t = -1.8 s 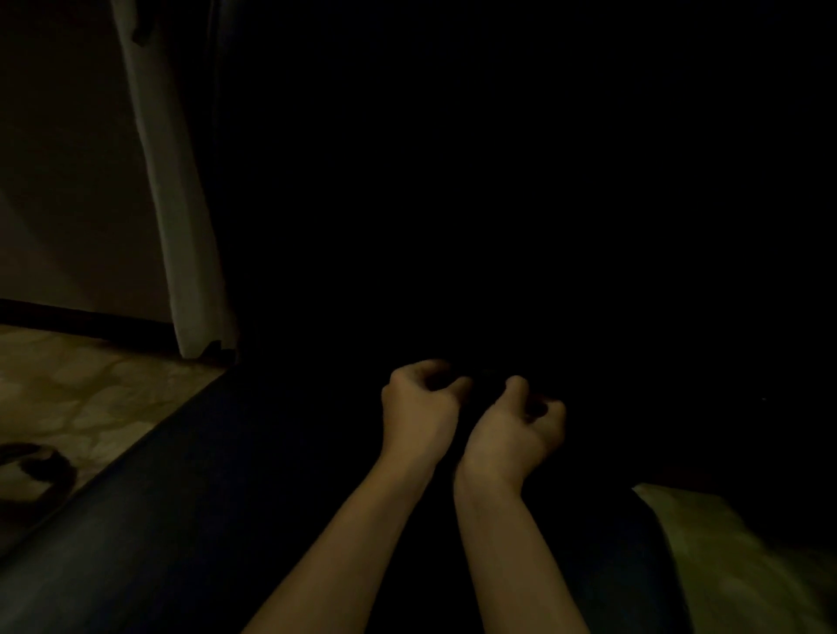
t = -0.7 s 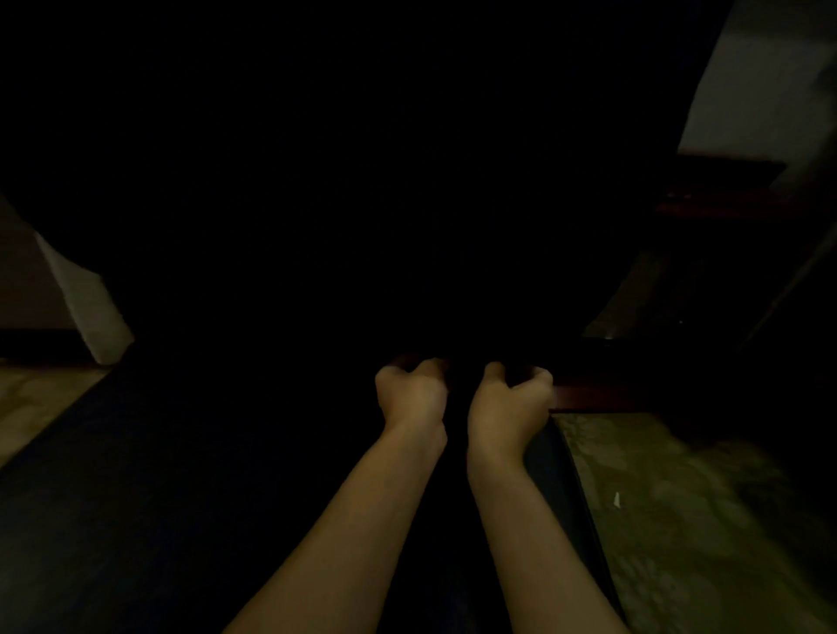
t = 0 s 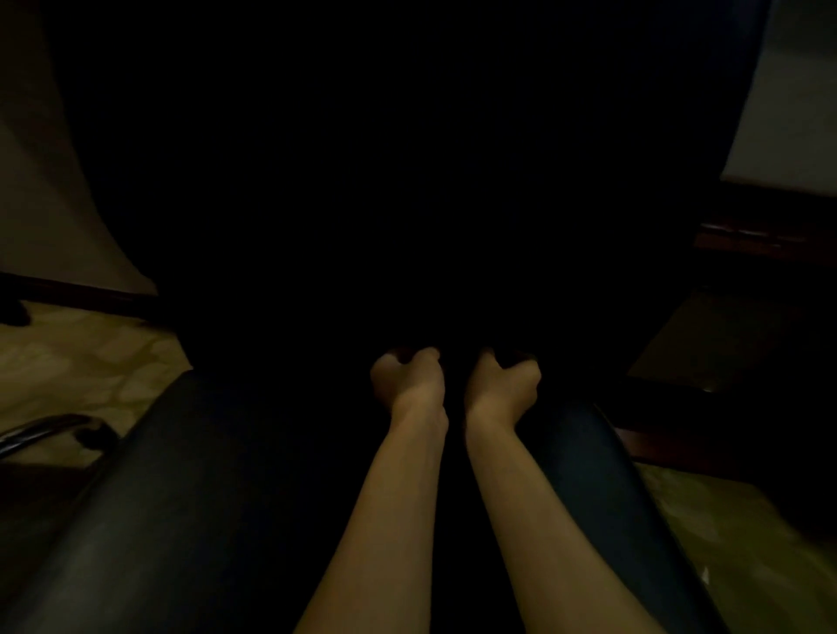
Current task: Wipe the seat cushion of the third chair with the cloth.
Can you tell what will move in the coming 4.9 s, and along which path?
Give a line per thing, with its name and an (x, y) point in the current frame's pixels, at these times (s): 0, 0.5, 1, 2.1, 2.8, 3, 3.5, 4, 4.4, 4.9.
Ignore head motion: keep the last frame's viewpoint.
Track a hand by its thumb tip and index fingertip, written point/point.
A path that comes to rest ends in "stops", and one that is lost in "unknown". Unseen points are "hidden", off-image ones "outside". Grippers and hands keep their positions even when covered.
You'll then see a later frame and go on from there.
dark green cloth: (460, 356) (337, 344) (409, 346) (217, 343) (84, 422) (11, 482) outside hidden hidden outside
black leather swivel chair: (412, 261) (406, 272) (443, 274) (417, 288) (356, 288) (298, 296) (11, 397) outside (28, 338) (127, 285)
left hand: (429, 352)/(417, 342) (309, 345)/(297, 337) (377, 348)/(376, 336) (190, 363)/(189, 360) (39, 452)/(20, 442) outside outside unknown
right hand: (490, 348)/(500, 348) (368, 339)/(375, 341) (439, 346)/(441, 342) (250, 337)/(255, 328) (137, 401)/(138, 405) (70, 451)/(74, 453) outside unknown

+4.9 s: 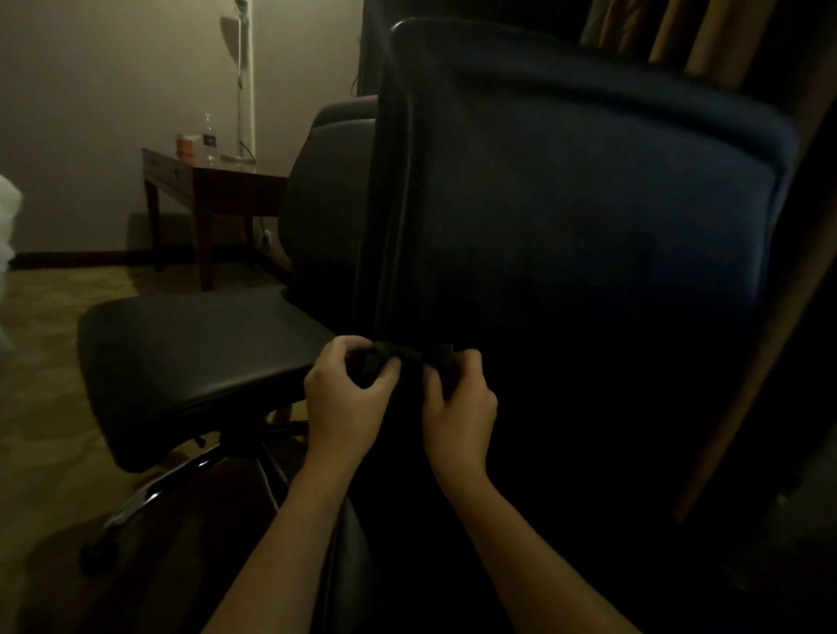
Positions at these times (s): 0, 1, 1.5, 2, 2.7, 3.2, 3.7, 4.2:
dark green cloth: (407, 359) (389, 279) (310, 445) (302, 510) (283, 507) (363, 471) (386, 450) (482, 442)
black leather swivel chair: (536, 405) (531, 388) (444, 437) (432, 418) (426, 430) (468, 427) (495, 423) (485, 414)
left hand: (396, 356)/(379, 350) (374, 285)/(380, 303) (287, 451)/(285, 457) (272, 505)/(261, 499) (267, 492)/(249, 456) (347, 465)/(289, 437) (365, 444)/(326, 440) (457, 443)/(452, 445)
right hand: (431, 361)/(438, 364) (403, 274)/(417, 272) (333, 438)/(349, 434) (329, 503)/(329, 501) (308, 501)/(315, 496) (391, 465)/(396, 463) (408, 449)/(414, 447) (506, 446)/(512, 445)

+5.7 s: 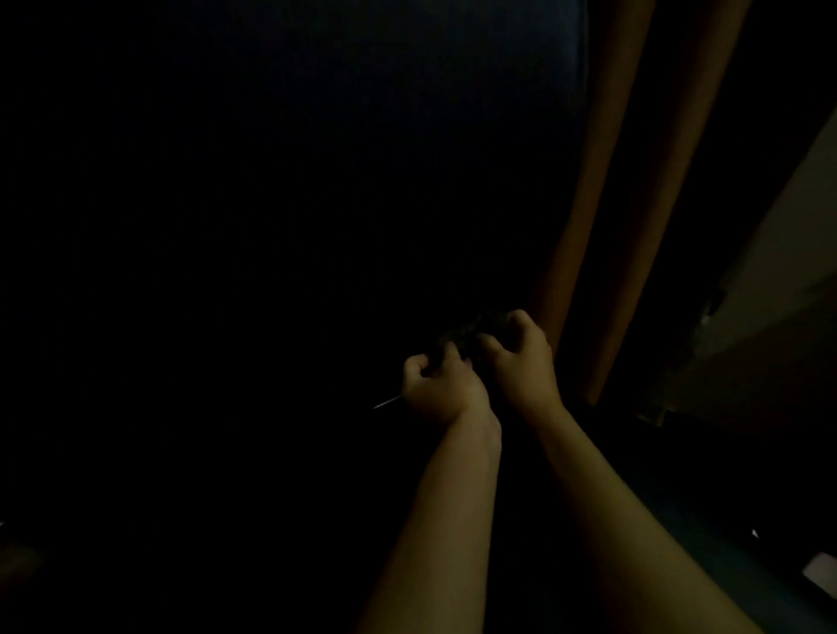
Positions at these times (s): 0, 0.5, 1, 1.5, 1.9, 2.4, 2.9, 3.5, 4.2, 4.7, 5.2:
dark green cloth: (471, 336) (307, 396) (185, 442) (274, 393) (453, 370) (700, 480) outside outside outside outside outside
black leather swivel chair: (307, 327) (216, 329) (267, 336) (356, 299) (466, 287) (686, 342) (798, 423) (836, 448) (788, 434) (780, 419) (775, 420)
left hand: (445, 351)/(436, 353) (278, 419)/(263, 415) (144, 470)/(111, 474) (245, 395)/(240, 398) (422, 360)/(422, 361) (666, 456)/(680, 451) outside outside outside outside outside
right hand: (483, 330)/(485, 318) (334, 385)/(338, 364) (217, 427)/(236, 410) (307, 398)/(312, 385) (480, 371)/(483, 357) (741, 491)/(747, 477) outside unknown

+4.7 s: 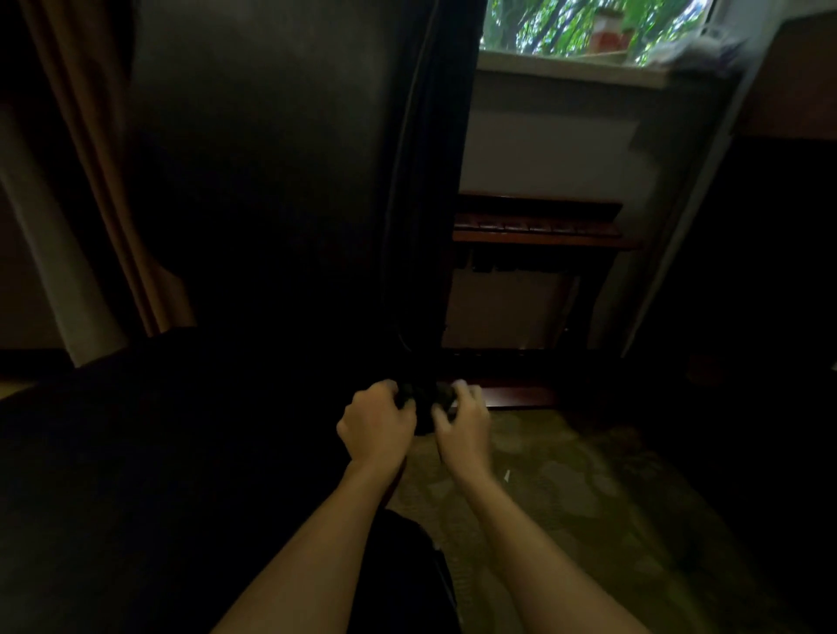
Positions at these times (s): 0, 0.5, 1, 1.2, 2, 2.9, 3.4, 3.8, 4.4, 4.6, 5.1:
dark green cloth: (426, 399) (429, 397) (404, 377) (369, 355) (320, 289) (245, 255) (209, 241) (179, 193) outside outside outside
black leather swivel chair: (288, 294) (291, 296) (297, 292) (288, 299) (288, 279) (255, 268) (243, 260) stops
left hand: (407, 391)/(401, 392) (416, 405)/(412, 417) (381, 381)/(373, 365) (346, 366)/(341, 351) (309, 290)/(309, 285) (229, 259)/(236, 269) (193, 241)/(201, 258) (138, 177)/(163, 188) outside outside outside
right hand: (437, 404)/(439, 393) (432, 401)/(439, 399) (415, 379)/(424, 374) (383, 354)/(400, 344) (340, 295)/(356, 281) (271, 244)/(278, 240) (239, 233)/(246, 237) (198, 177)/(215, 179) outside outside outside

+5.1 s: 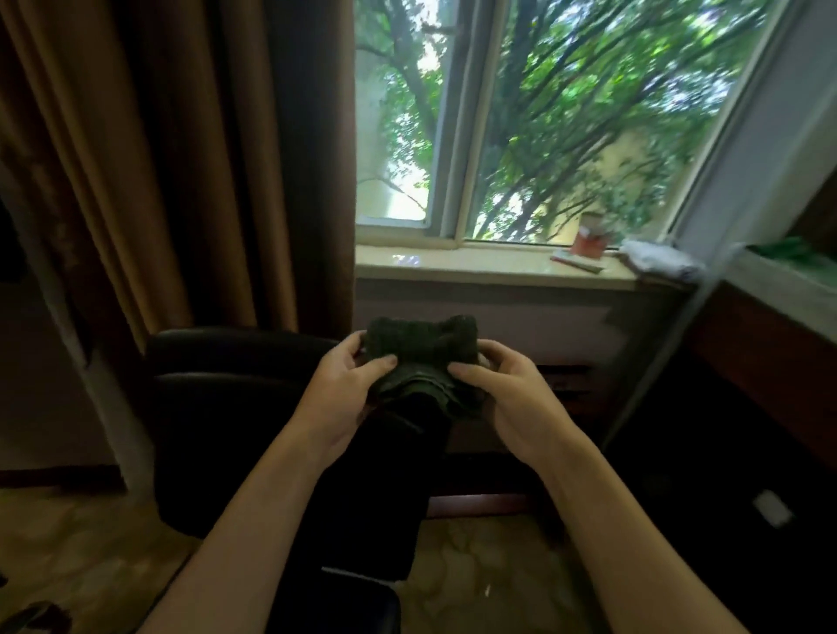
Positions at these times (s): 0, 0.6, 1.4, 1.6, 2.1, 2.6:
dark green cloth: (421, 362) (674, 349) outside outside outside outside
left hand: (395, 354)/(402, 335) (626, 326)/(646, 324) outside outside outside outside
right hand: (450, 365)/(448, 346) (710, 346)/(723, 335) outside outside outside outside

